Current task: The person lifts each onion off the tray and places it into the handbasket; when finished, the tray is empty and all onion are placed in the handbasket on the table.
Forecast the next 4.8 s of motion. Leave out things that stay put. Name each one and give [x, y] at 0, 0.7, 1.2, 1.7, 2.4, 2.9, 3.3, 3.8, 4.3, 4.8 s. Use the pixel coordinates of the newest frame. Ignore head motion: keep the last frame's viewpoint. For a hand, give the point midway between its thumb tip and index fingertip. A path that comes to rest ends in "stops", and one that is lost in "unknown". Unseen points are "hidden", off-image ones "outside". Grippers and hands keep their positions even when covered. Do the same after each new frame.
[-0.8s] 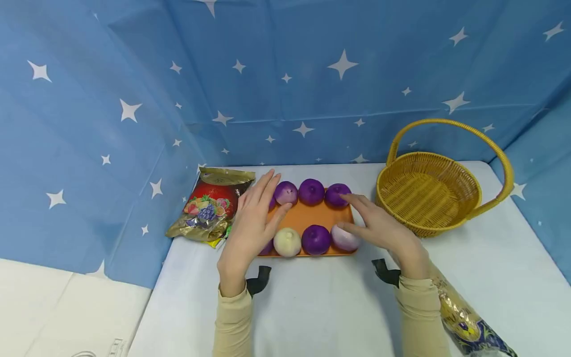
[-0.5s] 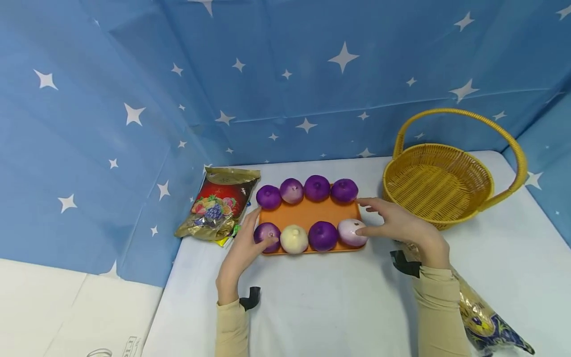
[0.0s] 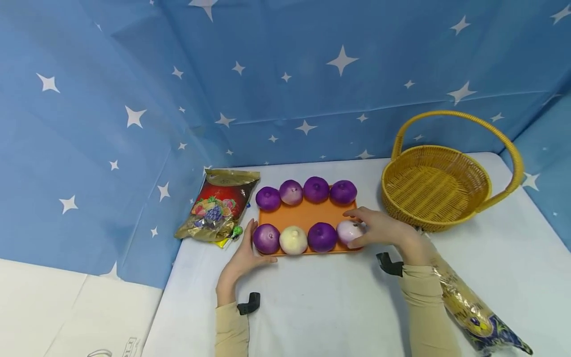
pale purple onion: [350, 233] [391, 197] [411, 203] [409, 181] stops
dark purple onion: [322, 237] [322, 237] [322, 237] [322, 237] [324, 239] [346, 213] [406, 189] [436, 202] stops
right hand: [352, 230] [396, 199] [420, 197] [373, 205] [326, 240] [349, 214] [411, 189] [436, 190] [357, 201] [297, 240]

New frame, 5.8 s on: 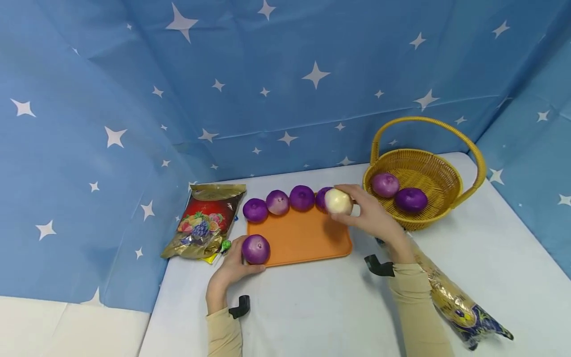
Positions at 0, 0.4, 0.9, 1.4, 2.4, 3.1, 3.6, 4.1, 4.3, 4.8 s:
white onion: [338, 202] [385, 194] [389, 202] stops
purple and white onion: [256, 249] [256, 249] [256, 249] [256, 249] [255, 246] [331, 199] [401, 180] [408, 184] [403, 187] [403, 187]
right hand: [340, 204] [388, 193] [393, 193] [342, 199] [255, 247] [329, 197] [405, 175] [413, 171] [388, 173] [329, 195]

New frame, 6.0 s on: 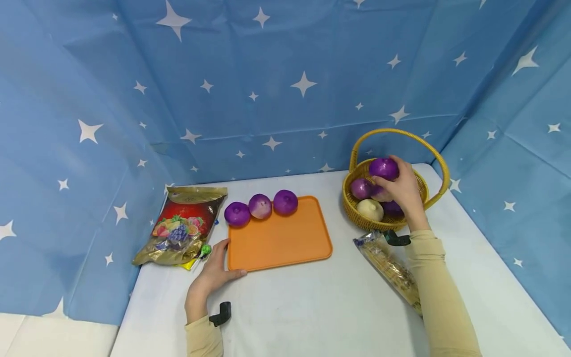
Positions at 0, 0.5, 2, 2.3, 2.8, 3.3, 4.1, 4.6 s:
dark purple onion: [285, 202] [285, 202] [304, 190] [344, 174] [398, 169] [399, 185] [406, 190] [406, 190]
right hand: [388, 165] [380, 169] [306, 189] [346, 172] [402, 165] [398, 169] [284, 200] [263, 205]

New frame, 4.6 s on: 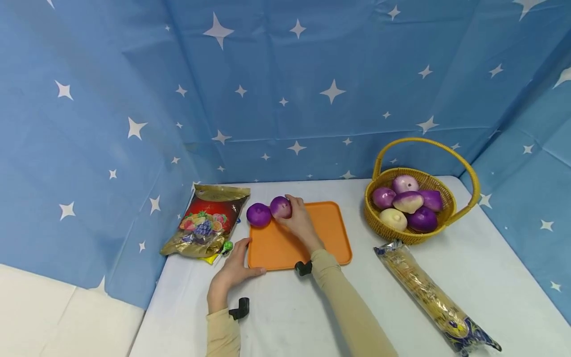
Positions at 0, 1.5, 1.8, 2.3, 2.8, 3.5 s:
purple and white onion: [280, 208] [382, 200] stops
dark purple onion: [259, 215] [259, 215] [259, 215] [259, 215] [256, 213] [293, 197]
right hand: [285, 207] [402, 193] [383, 198] [300, 207] [258, 214] [295, 197]

